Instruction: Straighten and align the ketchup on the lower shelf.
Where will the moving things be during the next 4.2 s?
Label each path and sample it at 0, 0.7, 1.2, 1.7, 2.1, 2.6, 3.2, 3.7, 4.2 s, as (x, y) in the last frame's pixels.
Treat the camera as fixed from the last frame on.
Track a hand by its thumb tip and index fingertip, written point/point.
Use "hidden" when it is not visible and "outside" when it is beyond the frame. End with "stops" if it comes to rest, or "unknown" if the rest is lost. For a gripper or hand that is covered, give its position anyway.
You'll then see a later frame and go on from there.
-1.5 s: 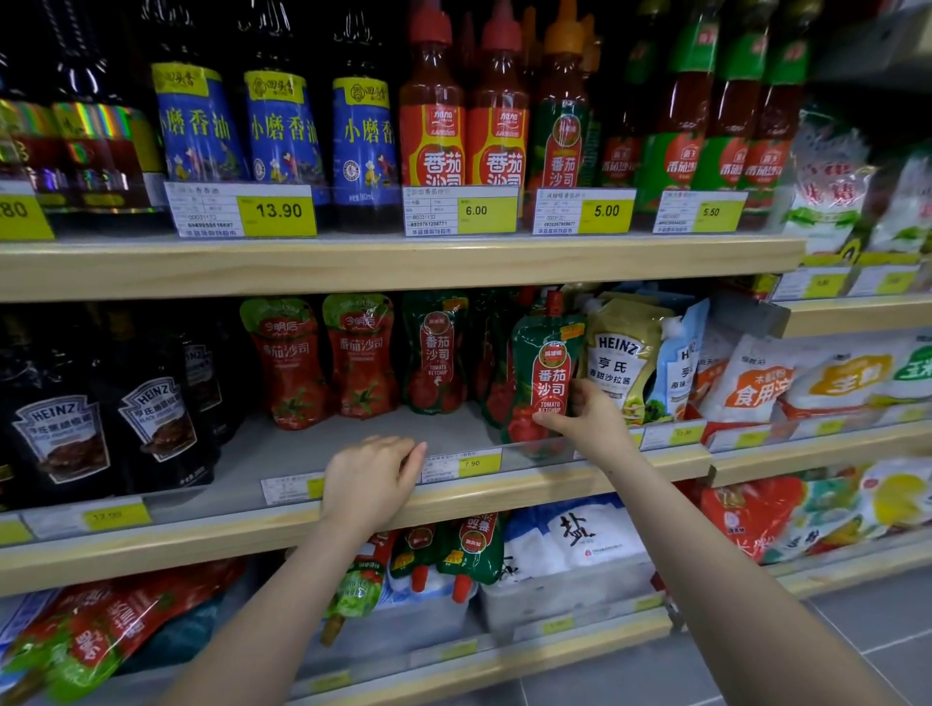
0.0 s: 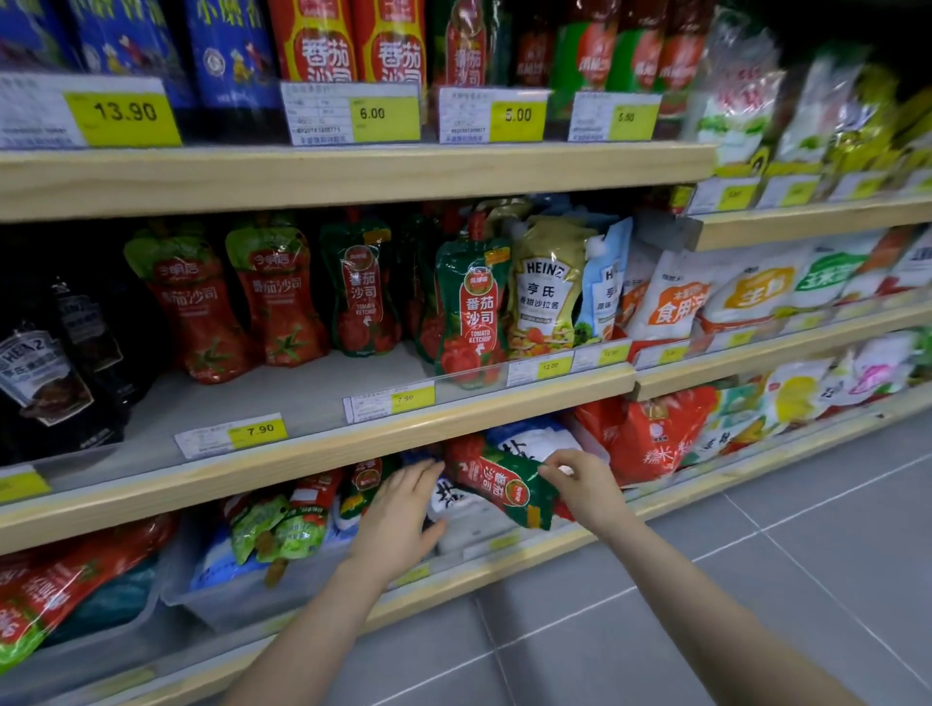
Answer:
dark green ketchup pouch with red cap: (502, 479) (543, 484) (510, 403) (377, 309) (367, 316) (373, 312) (367, 305) stops
left hand: (450, 508)/(442, 452) (543, 527)/(531, 482) (487, 449)/(477, 409) (291, 390)/(276, 424) (307, 398)/(285, 421) (309, 401)/(282, 424) (309, 403)/(280, 430) (302, 534)/(295, 478) (320, 588)/(324, 529)
right hand: (543, 465)/(544, 480) (555, 401)/(563, 373) (489, 418)/(499, 398) (359, 332)/(381, 303) (350, 334)/(381, 313) (372, 346)/(400, 318) (365, 348)/(400, 310) (384, 507)/(397, 508) (384, 520)/(391, 526)

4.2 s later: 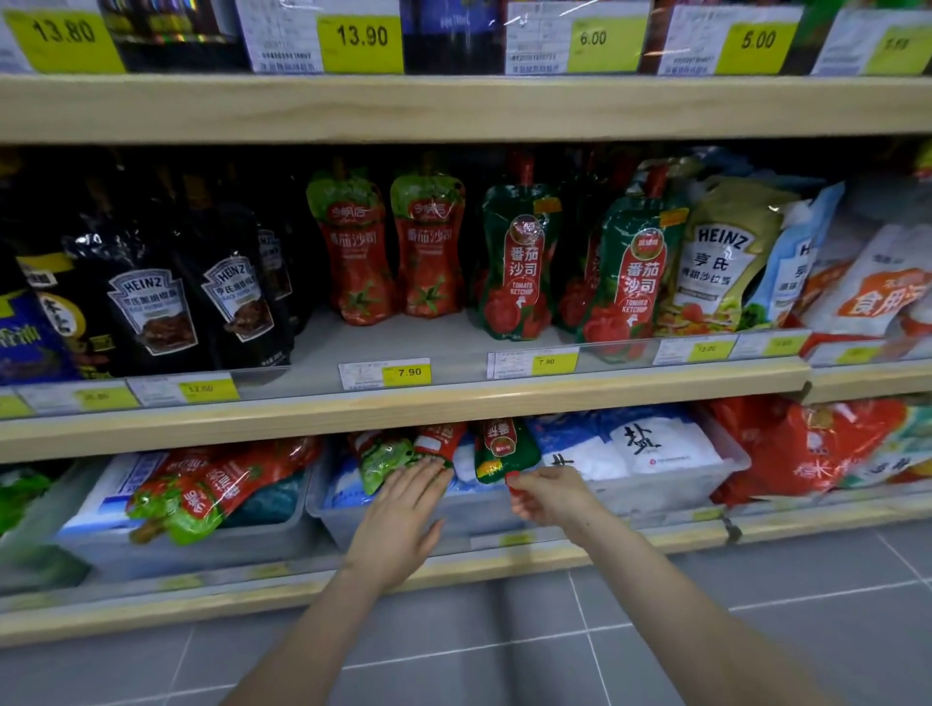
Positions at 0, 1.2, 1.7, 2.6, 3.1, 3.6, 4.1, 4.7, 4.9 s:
dark green ketchup pouch with red cap: (504, 448) (590, 464) (654, 475) (658, 414) (605, 257) (549, 275) stops
left hand: (438, 532)/(445, 478) (556, 497)/(561, 414) (650, 534)/(637, 485) (660, 475)/(643, 436) (477, 382)/(469, 357) (476, 382)/(471, 353) (477, 378)/(473, 353) (422, 387)/(415, 348) (402, 395)/(400, 352)
right hand: (505, 480)/(513, 487) (630, 465)/(619, 464) (667, 414)/(661, 394) (613, 422)/(664, 393) (555, 270)/(620, 232) (519, 287)/(568, 275) (520, 297)/(551, 282) (507, 385)/(488, 341) (483, 388)/(464, 343)

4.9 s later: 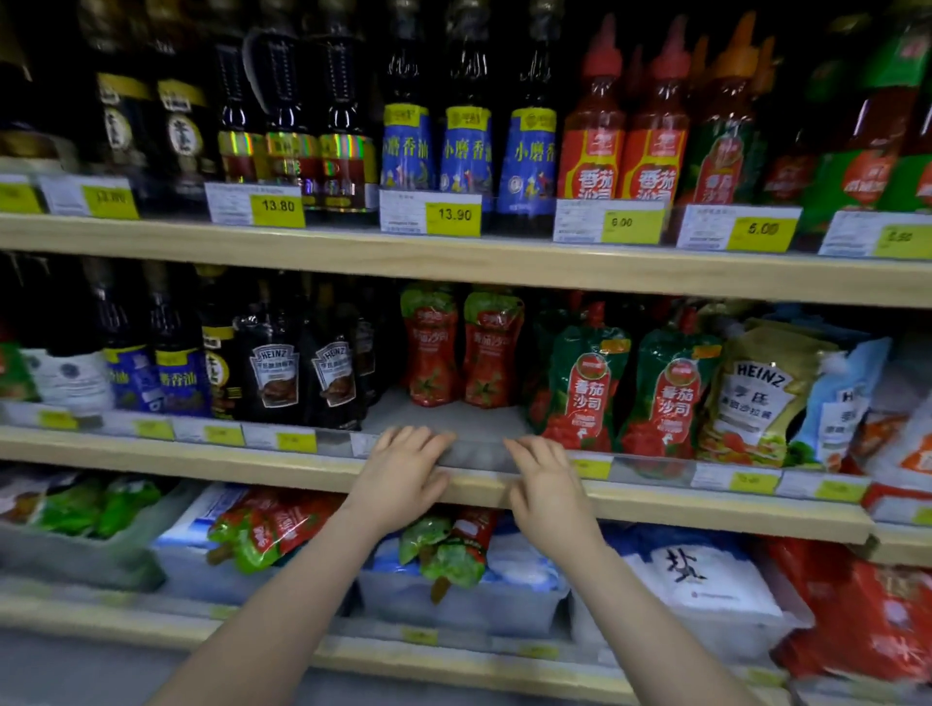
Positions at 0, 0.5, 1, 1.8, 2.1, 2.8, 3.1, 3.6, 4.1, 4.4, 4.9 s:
red ketchup pouch with light green top: (463, 546) (463, 546) (463, 546) (468, 551) (498, 577) (492, 575) (501, 556) (494, 527) (497, 446) (500, 450) (520, 470)
left hand: (446, 473)/(451, 434) (385, 468)/(389, 442) (415, 499)/(430, 448) (392, 601)/(423, 561) (456, 591)/(481, 527) (495, 590)/(511, 565) (483, 615)/(503, 568) (483, 577)/(491, 539) (511, 489)/(500, 465) (511, 498)/(498, 471) (514, 532)/(511, 497)
right hand: (517, 479)/(506, 436) (499, 476)/(504, 443) (491, 488)/(500, 446) (480, 585)/(486, 589) (543, 591)/(548, 600) (487, 530)/(523, 495) (507, 491)/(523, 490) (526, 466)/(533, 467) (505, 515)/(531, 523) (507, 523)/(523, 533) (463, 462)/(538, 440)

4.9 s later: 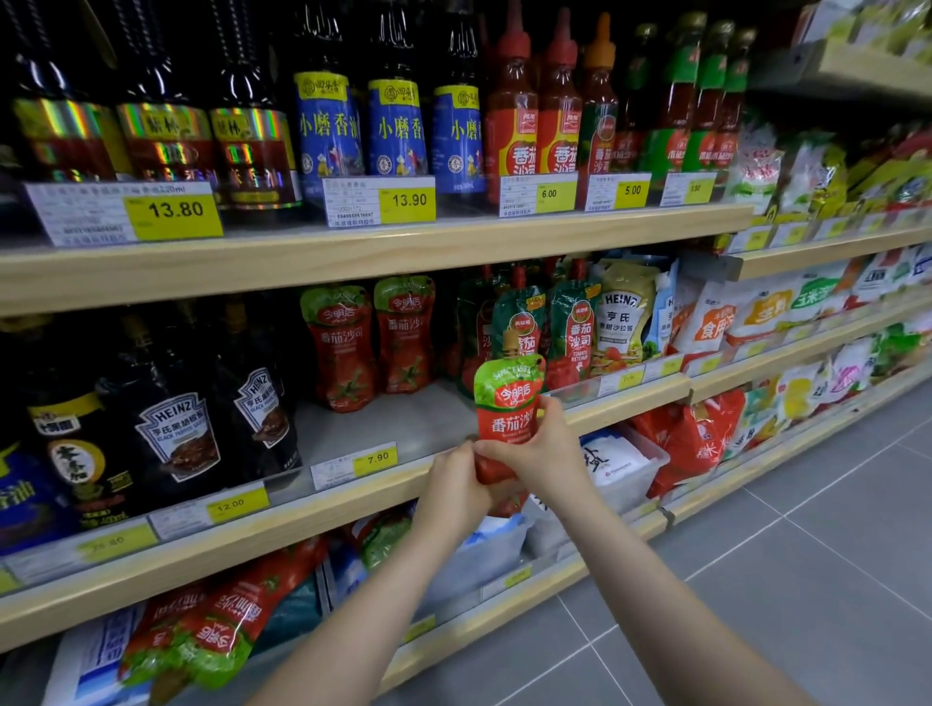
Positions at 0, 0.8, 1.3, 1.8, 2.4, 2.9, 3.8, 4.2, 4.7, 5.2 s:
red ketchup pouch with light green top: (507, 431) (432, 364) (425, 353) (421, 349) stops
red ketchup pouch with light green top: (382, 537) (382, 537) (382, 537) (382, 537) (382, 537) (379, 541) (412, 539) (472, 518) (500, 483) (468, 346)
left hand: (523, 483)/(504, 456) (379, 442)/(374, 446) (379, 444)/(373, 447) (372, 460)/(367, 447) (275, 534)/(271, 486) (280, 532)/(272, 488) (401, 595)/(398, 524) (485, 557)/(469, 521) (482, 543)/(477, 500) (364, 468)/(360, 453)
right hand: (467, 442)/(516, 399) (407, 365)/(455, 334) (409, 391)/(450, 357) (404, 405)/(437, 367) (394, 555)/(417, 543) (406, 554)/(413, 556) (450, 500)/(458, 523) (474, 438)/(486, 454) (464, 487)/(499, 451) (436, 352)/(478, 311)

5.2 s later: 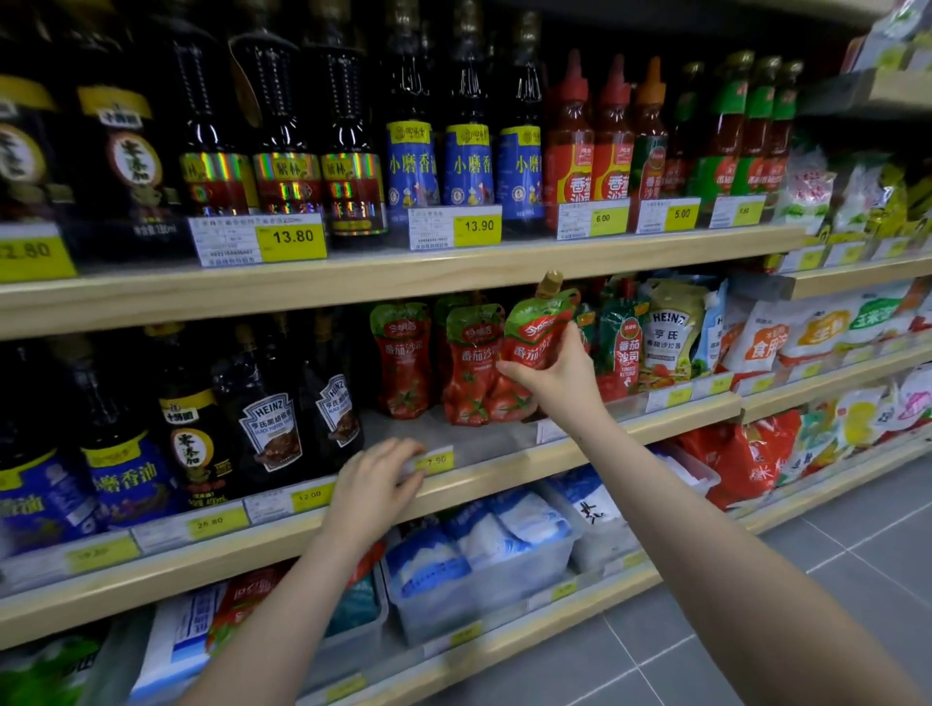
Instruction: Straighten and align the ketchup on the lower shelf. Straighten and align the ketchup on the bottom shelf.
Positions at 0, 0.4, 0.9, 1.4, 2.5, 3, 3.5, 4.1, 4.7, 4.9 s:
red ketchup pouch with light green top: (526, 357) (506, 380) (499, 378) (497, 368) stops
red ketchup pouch with light green top: (364, 560) (364, 560) (364, 560) (364, 560) (322, 586) (359, 589) (377, 563) (424, 544) (444, 449) (459, 436)
left hand: (426, 468)/(422, 454) (423, 469)/(422, 460) (419, 481)/(423, 452) (290, 529)/(302, 489) outside/(229, 638) outside/(253, 636) (353, 613)/(327, 543) (416, 592)/(414, 560) (460, 466)/(432, 456) (482, 450)/(449, 443)
right hand: (496, 361)/(534, 325) (480, 387)/(517, 365) (483, 400)/(523, 365) (362, 548)/(372, 526) (278, 681)/(268, 604) (358, 651)/(321, 607) (365, 532)/(374, 549) (409, 494)/(405, 497) (481, 507)/(505, 528) (496, 494)/(505, 520)

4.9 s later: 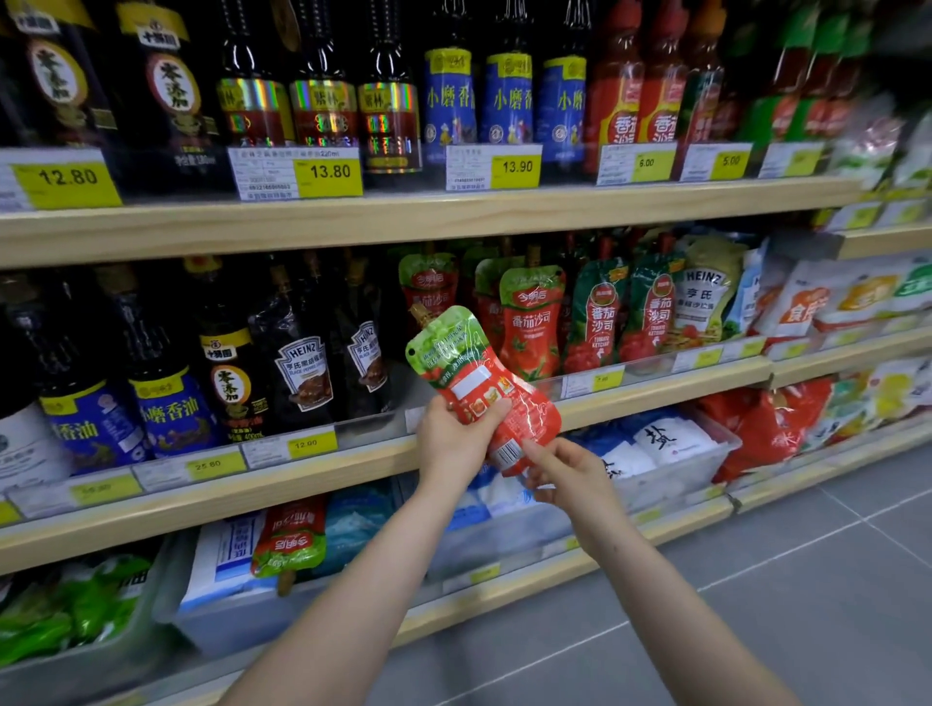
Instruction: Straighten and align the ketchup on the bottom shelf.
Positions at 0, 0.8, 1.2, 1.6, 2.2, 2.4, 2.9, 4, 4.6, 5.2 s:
red ketchup pouch with light green top: (484, 389) (494, 395) (531, 427) (538, 381) (520, 391) (513, 391) (432, 323) stops
red ketchup pouch with light green top: (291, 537) (291, 537) (291, 537) (291, 537) (291, 537) (291, 537) (291, 537) (291, 537) (291, 537) (320, 527)
left hand: (509, 399)/(476, 392) (517, 404)/(484, 398) (535, 452)/(521, 418) (545, 453)/(515, 379) (528, 436)/(523, 417) (513, 438)/(505, 419) (372, 450)/(366, 417) (369, 441)/(364, 418) (294, 604)/(286, 537) (358, 573)/(351, 550)
right hand: (522, 441)/(530, 465) (531, 438)/(540, 446) (531, 386)/(535, 381) (528, 346)/(533, 346) (485, 398)/(530, 363) (486, 397)/(516, 373) (409, 333)/(454, 308) (434, 368)/(466, 338) (348, 553)/(348, 515) (370, 562)/(360, 510)

